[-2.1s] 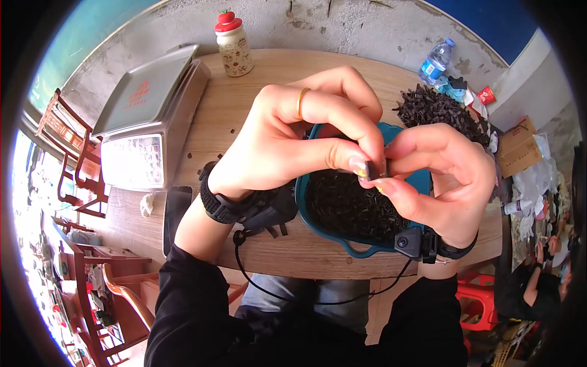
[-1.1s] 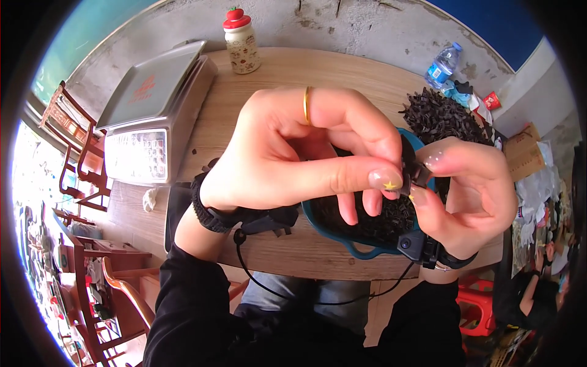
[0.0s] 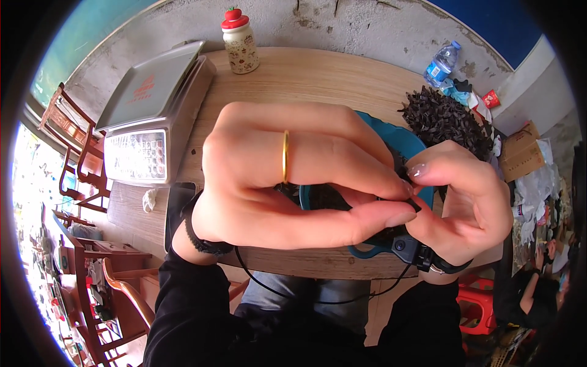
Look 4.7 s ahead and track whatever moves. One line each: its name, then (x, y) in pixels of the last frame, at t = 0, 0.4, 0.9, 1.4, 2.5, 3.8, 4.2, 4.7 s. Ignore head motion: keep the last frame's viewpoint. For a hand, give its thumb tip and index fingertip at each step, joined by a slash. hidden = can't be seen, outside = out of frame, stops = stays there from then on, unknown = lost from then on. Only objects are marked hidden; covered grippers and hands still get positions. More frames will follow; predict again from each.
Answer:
dark brown fabric strip: (412, 202) (414, 222) (422, 197) (399, 166) (405, 179) (393, 148) (393, 137) (400, 131)
small dark plastic buckle: (410, 185) (418, 192) (427, 200) (408, 188) (406, 185) hidden (407, 135) (413, 131)
left hand: (378, 225)/(392, 191) (390, 234)/(402, 195) (401, 248)/(382, 218) (371, 198)/(362, 181) (374, 186)/(377, 168) (349, 155)/(366, 128) (361, 160)/(360, 128) (371, 135)/(368, 119)
right hand: (394, 208)/(421, 165) (411, 214)/(425, 174) (416, 212)/(438, 174) (403, 202)/(416, 181) (415, 187)/(418, 168) (410, 150)/(387, 123) (407, 149)/(391, 129) (419, 142)/(396, 119)

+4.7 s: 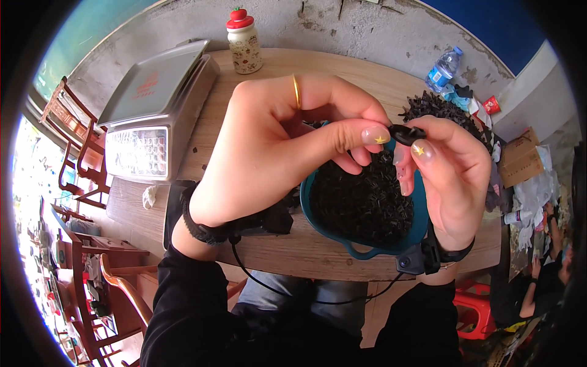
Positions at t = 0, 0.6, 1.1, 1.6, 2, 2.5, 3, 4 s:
dark brown fabric strip: (402, 133) (400, 149) (411, 183) (453, 219) (451, 207) (422, 208) hidden hidden
small dark plastic buckle: (415, 134) (415, 154) (419, 187) (427, 205) (427, 187) (437, 206) hidden hidden
left hand: (374, 136)/(371, 121) (370, 158)/(372, 140) (388, 186)/(381, 172) (393, 234)/(386, 189) (375, 195)/(379, 170) (355, 222)/(375, 207) (287, 124)/(286, 121) (302, 127)/(303, 123)
right hand: (420, 144)/(398, 122) (395, 171)/(419, 129) (402, 188)/(435, 164) (395, 225)/(437, 176) (397, 200)/(436, 174) (422, 204)/(457, 199) (450, 140)/(455, 131) (392, 201)/(389, 193)

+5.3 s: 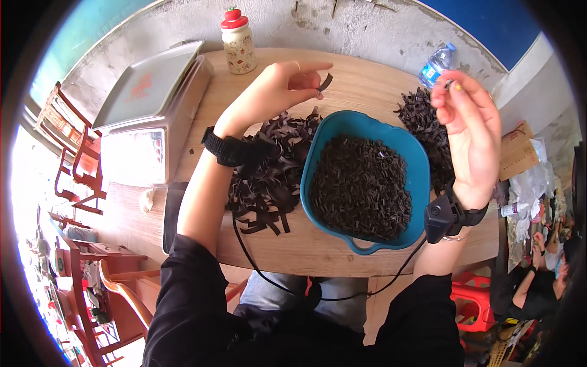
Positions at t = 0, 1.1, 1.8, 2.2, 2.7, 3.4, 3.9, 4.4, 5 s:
dark brown fabric strip: (325, 83) (393, 95) (411, 135) (422, 159) (415, 156) (430, 137) (401, 140) (413, 157) (407, 157)
small dark plastic buckle: (449, 85) (430, 111) (443, 131) (444, 166) (422, 159) (420, 141) (406, 148) (419, 162) (412, 159)
left hand: (313, 93)/(325, 80) (351, 99)/(370, 87) (369, 144)/(386, 133) (382, 179)/(404, 161) (378, 168)/(397, 156) (373, 153)/(397, 138) (364, 138)/(369, 123) (366, 176)/(398, 153) (367, 172)/(377, 157)
right hand: (463, 89)/(445, 71) (431, 116)/(408, 91) (445, 132)/(444, 99) (446, 184)/(449, 136) (396, 183)/(430, 146) (415, 161)/(424, 119) (397, 167)/(416, 130) (408, 176)/(429, 139) (414, 179)/(411, 143)

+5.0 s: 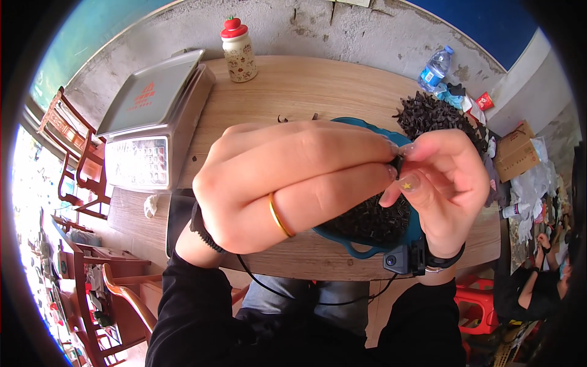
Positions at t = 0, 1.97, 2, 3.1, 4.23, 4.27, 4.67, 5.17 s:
dark brown fabric strip: hidden hidden hidden hidden (370, 101) (372, 101) (392, 121) (398, 136)
small dark plastic buckle: hidden hidden hidden hidden (407, 107) (405, 104) (398, 124) (410, 142)
left hand: (357, 178)/(366, 164) (363, 146)/(374, 123) (361, 147)/(372, 121) (305, 158)/(306, 148) (356, 104)/(359, 100) (360, 105)/(363, 99) (376, 120)/(382, 114) (382, 131)/(387, 127)
right hand: (404, 184)/(401, 149) (387, 145)/(369, 135) (388, 143)/(372, 134) (394, 207)/(388, 185) (410, 119)/(400, 102) (410, 112)/(400, 92) (396, 138)/(395, 110) (394, 160)/(410, 121)

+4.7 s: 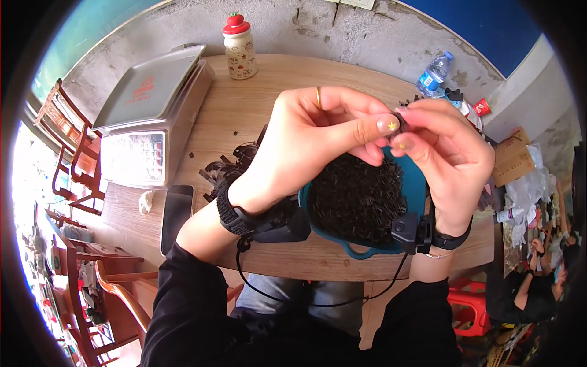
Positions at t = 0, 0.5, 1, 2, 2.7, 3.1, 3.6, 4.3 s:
dark brown fabric strip: (397, 123) (403, 138) (403, 150) (404, 158) (414, 158) (384, 167) (381, 137) (361, 155)
small dark plastic buckle: (403, 127) (414, 144) (417, 145) (409, 161) (401, 154) (396, 152) (389, 150) (365, 159)
left hand: (382, 122)/(387, 116) (388, 132)/(392, 128) (386, 143)/(381, 137) (396, 147)/(393, 143) (379, 143)/(392, 138) (380, 167)/(375, 150) (366, 155)/(361, 141) (340, 164)/(343, 155)
right hand: (400, 139)/(401, 113) (398, 162)/(415, 124) (411, 157)/(426, 125) (390, 174)/(407, 140) (402, 166)/(412, 133) (383, 175)/(392, 140) (392, 160)/(404, 132) (370, 166)/(379, 148)

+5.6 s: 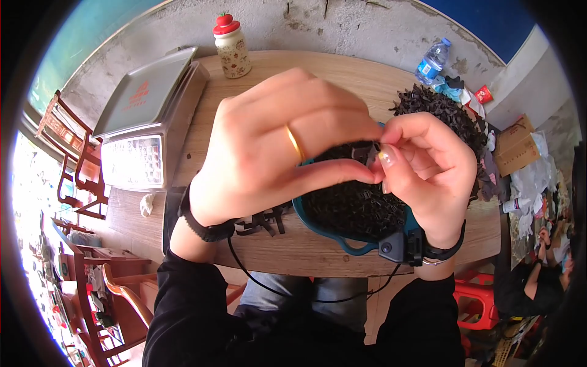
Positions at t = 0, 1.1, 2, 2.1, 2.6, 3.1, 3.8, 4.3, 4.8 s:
dark brown fabric strip: (376, 147) (360, 142) (375, 149) (376, 149) hidden hidden hidden hidden hidden
dark brown fabric strip: hidden hidden hidden hidden hidden hidden hidden (323, 87) (356, 104)
small dark plastic buckle: hidden hidden hidden hidden hidden hidden hidden (398, 100) (386, 119)
left hand: (356, 160)/(363, 124) (343, 139)/(343, 123) (352, 164)/(351, 142) (355, 161)/(353, 141) (288, 130)/(287, 124) (302, 144)/(300, 137) (300, 121)/(298, 116) (301, 86)/(301, 91) (324, 107)/(319, 105)
right hand: (378, 157)/(382, 139) (410, 139)/(400, 141) (380, 158)/(385, 150) (383, 157)/(387, 149) (438, 137)/(446, 120) (393, 207)/(392, 201) (404, 114)/(393, 108) (400, 114)/(399, 93) (388, 131)/(396, 105)

